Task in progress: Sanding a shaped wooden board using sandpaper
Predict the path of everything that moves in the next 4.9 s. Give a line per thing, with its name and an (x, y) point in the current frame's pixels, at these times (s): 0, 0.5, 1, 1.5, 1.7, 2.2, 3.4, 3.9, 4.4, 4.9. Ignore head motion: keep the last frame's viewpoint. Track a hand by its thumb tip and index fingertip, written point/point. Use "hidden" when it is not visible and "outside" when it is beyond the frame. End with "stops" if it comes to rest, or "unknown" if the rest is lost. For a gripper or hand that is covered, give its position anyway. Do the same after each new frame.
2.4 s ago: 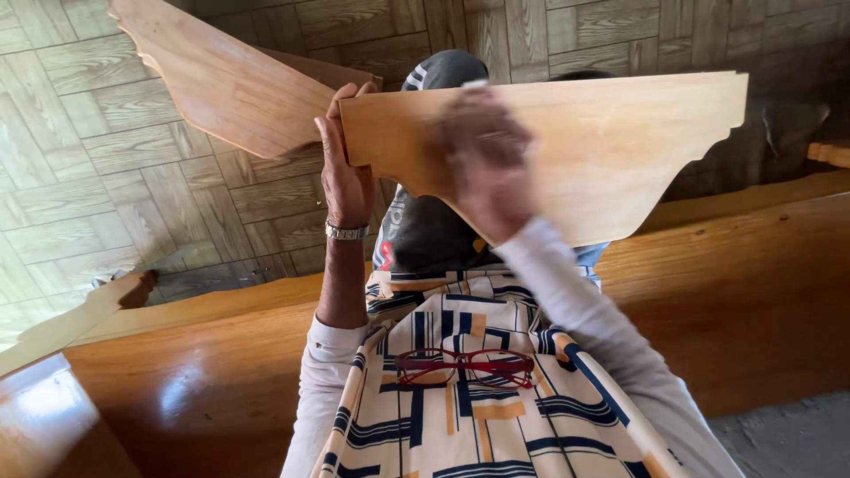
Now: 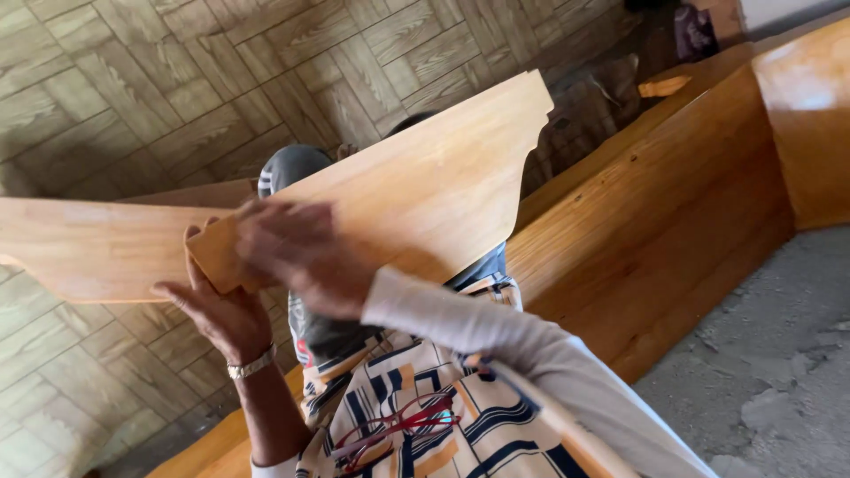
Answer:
shaped wooden board: (392, 199) (355, 193) (364, 172) (367, 190) (372, 193) (369, 193) (388, 181) (391, 187) (392, 185) (394, 181)
reddish-brown sandpaper block: (283, 232) (489, 94) (309, 199) (511, 80) (397, 184) (515, 112) (375, 197) (446, 141) (428, 117) (337, 158)
left hand: (160, 291)/(191, 228) (275, 235)/(215, 206) (277, 234)/(245, 197) (297, 225)/(252, 193) (302, 226)/(258, 192) (304, 230)/(257, 193) (294, 234)/(246, 201) (437, 238)/(405, 196) (440, 256)/(426, 223) (437, 278)/(428, 233)
right hand: (266, 219)/(277, 214) (469, 106)/(472, 68) (299, 224)/(269, 198) (496, 88)/(487, 73) (386, 193)/(380, 164) (486, 128)/(477, 108) (350, 226)/(337, 196) (432, 168)/(425, 137) (421, 127)/(421, 105) (350, 164)/(324, 135)

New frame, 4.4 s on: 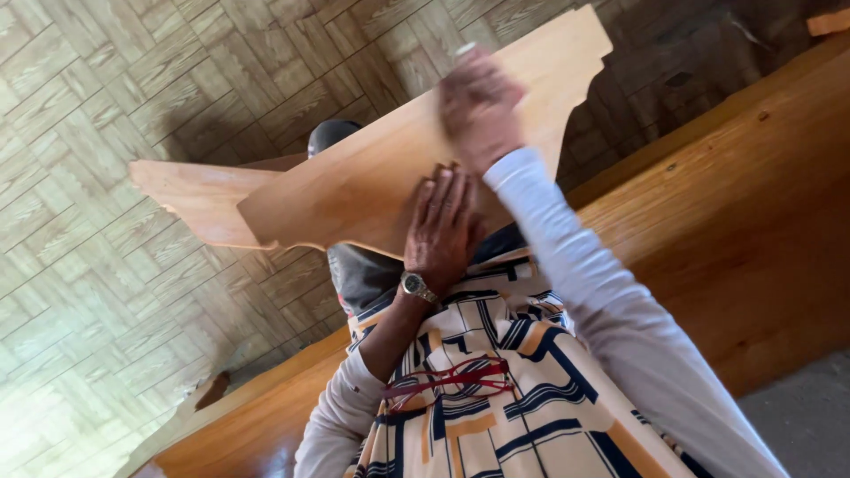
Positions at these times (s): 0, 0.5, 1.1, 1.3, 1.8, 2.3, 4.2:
shaped wooden board: (436, 153) (443, 149) (434, 159) (427, 160) (425, 161) (422, 164) (422, 157)
reddish-brown sandpaper block: (478, 80) (378, 126) (479, 142) (569, 62) (387, 205) (558, 88) (429, 238)
left hand: (482, 227)/(469, 192) (483, 251)/(474, 204) (449, 248)/(457, 203) (429, 250)/(435, 201) (371, 241)/(333, 182) (348, 239)/(305, 180) (373, 194)/(344, 154)
right hand: (471, 91)/(469, 67) (390, 131)/(366, 103) (478, 161)/(447, 142) (543, 96)/(555, 96) (353, 229)/(338, 204) (532, 114)/(518, 84) (419, 262)/(395, 242)

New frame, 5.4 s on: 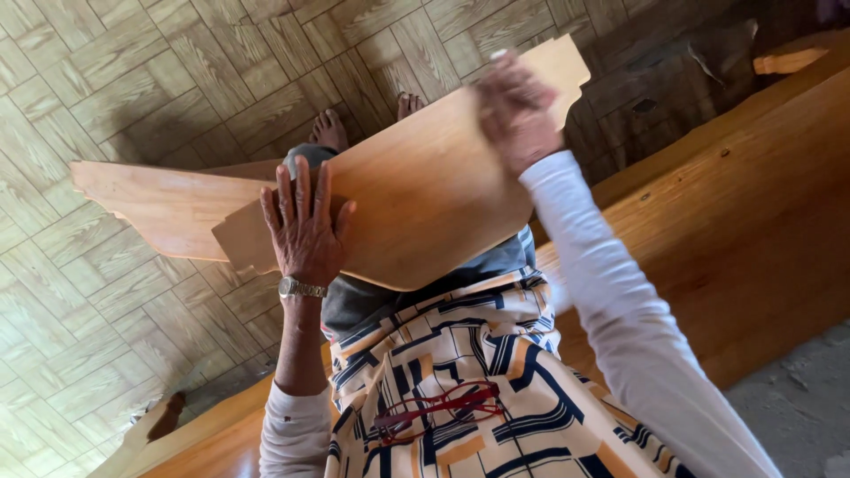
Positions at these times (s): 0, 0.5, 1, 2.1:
reddish-brown sandpaper block: (514, 86) (541, 109) (303, 233) (247, 251)
left hand: (352, 205)/(325, 166) (325, 216)/(294, 179) (231, 257)/(203, 225) (203, 276)/(155, 258)
right hand: (480, 110)/(474, 82) (510, 137)/(506, 106) (286, 262)/(270, 244) (230, 280)/(220, 269)

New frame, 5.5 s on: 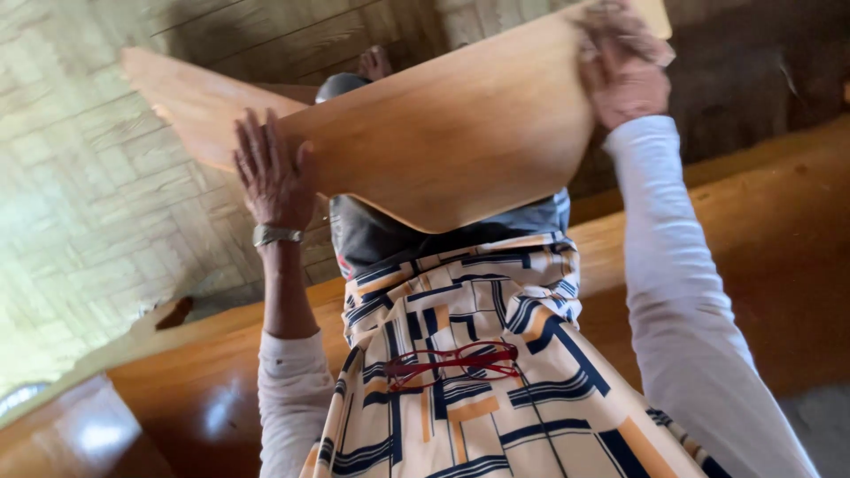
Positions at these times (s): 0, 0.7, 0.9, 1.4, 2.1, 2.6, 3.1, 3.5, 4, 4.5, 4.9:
shaped wooden board: (458, 133) (371, 140) (369, 158) (356, 215) (347, 233) (351, 219) (343, 225) (339, 228) (342, 234) (339, 231) (343, 215)
reddish-brown sandpaper block: (622, 33) outside (387, 34) (346, 98) (322, 211) (321, 236) (302, 271) (295, 355) (331, 47) (308, 73) (350, 289)
left hand: (302, 148)/(265, 116) (256, 218)/(209, 208) (261, 244)/(211, 242) (267, 324)/(237, 321) (289, 377)/(267, 379) (267, 363)/(252, 359) (255, 395)/(255, 351) (251, 433)/(256, 359) (303, 307)/(264, 311) (294, 305)/(259, 308) (297, 300)/(262, 299)
right hand: (569, 62)/(576, 28) (437, 15)/outside (375, 66)/(351, 37) (335, 108)/(321, 109) (332, 236)/(319, 242) (325, 264)/(312, 266) (323, 302)/(289, 308) (318, 376)/(282, 385) (325, 74)/(310, 69) (305, 105)/(288, 101) (357, 268)/(325, 277)

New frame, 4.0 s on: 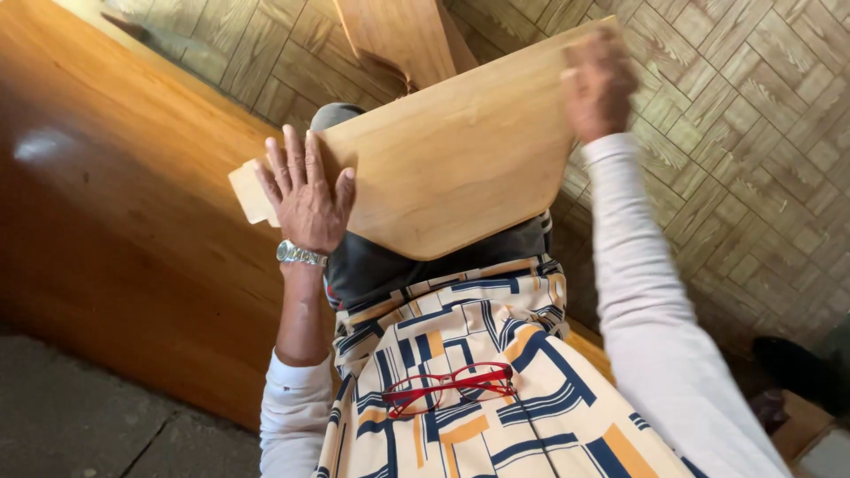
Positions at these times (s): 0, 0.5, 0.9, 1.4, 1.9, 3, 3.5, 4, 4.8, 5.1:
reddish-brown sandpaper block: (600, 56) (572, 49) (395, 200) (552, 109) (577, 150) (635, 57) (273, 198) (624, 48) (595, 75) (455, 121)
left hand: (347, 169)/(306, 134) (338, 159)/(305, 128) (342, 159)/(309, 124) (346, 159)/(313, 123) (347, 158)/(312, 122) (310, 170)/(279, 140) (180, 201)/(198, 162) (336, 203)/(288, 159) (289, 185)/(263, 150) (177, 199)/(196, 149)
right hand: (570, 62)/(570, 47) (539, 60)/(536, 44) (417, 193)/(392, 171) (529, 126)/(519, 102) (537, 186)/(530, 153) (602, 74)/(604, 45) (261, 224)/(235, 199) (591, 61)/(590, 32) (555, 90)/(549, 67) (432, 138)/(425, 128)

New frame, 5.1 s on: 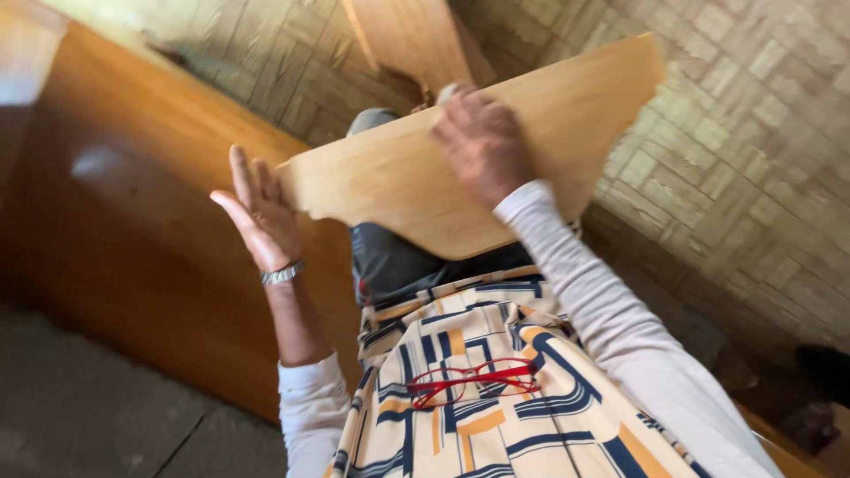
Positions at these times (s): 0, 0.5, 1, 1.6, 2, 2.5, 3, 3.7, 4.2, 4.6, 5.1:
reddish-brown sandpaper block: (471, 119) (360, 212) (373, 220) (443, 135) (618, 62) (516, 212) (499, 226) (476, 243) (575, 178) (492, 241) (558, 150)
left hand: (215, 196)/(231, 152) (199, 219)/(231, 169) (284, 173)/(260, 145) (360, 162)/(338, 131) (352, 157)/(329, 130) (341, 151)/(315, 131) (347, 147)/(325, 129) stops
right hand: (450, 137)/(443, 127) (346, 245)/(321, 221) (354, 244)/(341, 227) (437, 154)/(417, 138) (579, 70)/(571, 51) (500, 218)/(503, 199) (476, 244)/(468, 228) (458, 271)/(443, 243) (555, 179)/(560, 166) (478, 267)/(461, 239) (540, 163)/(525, 154)

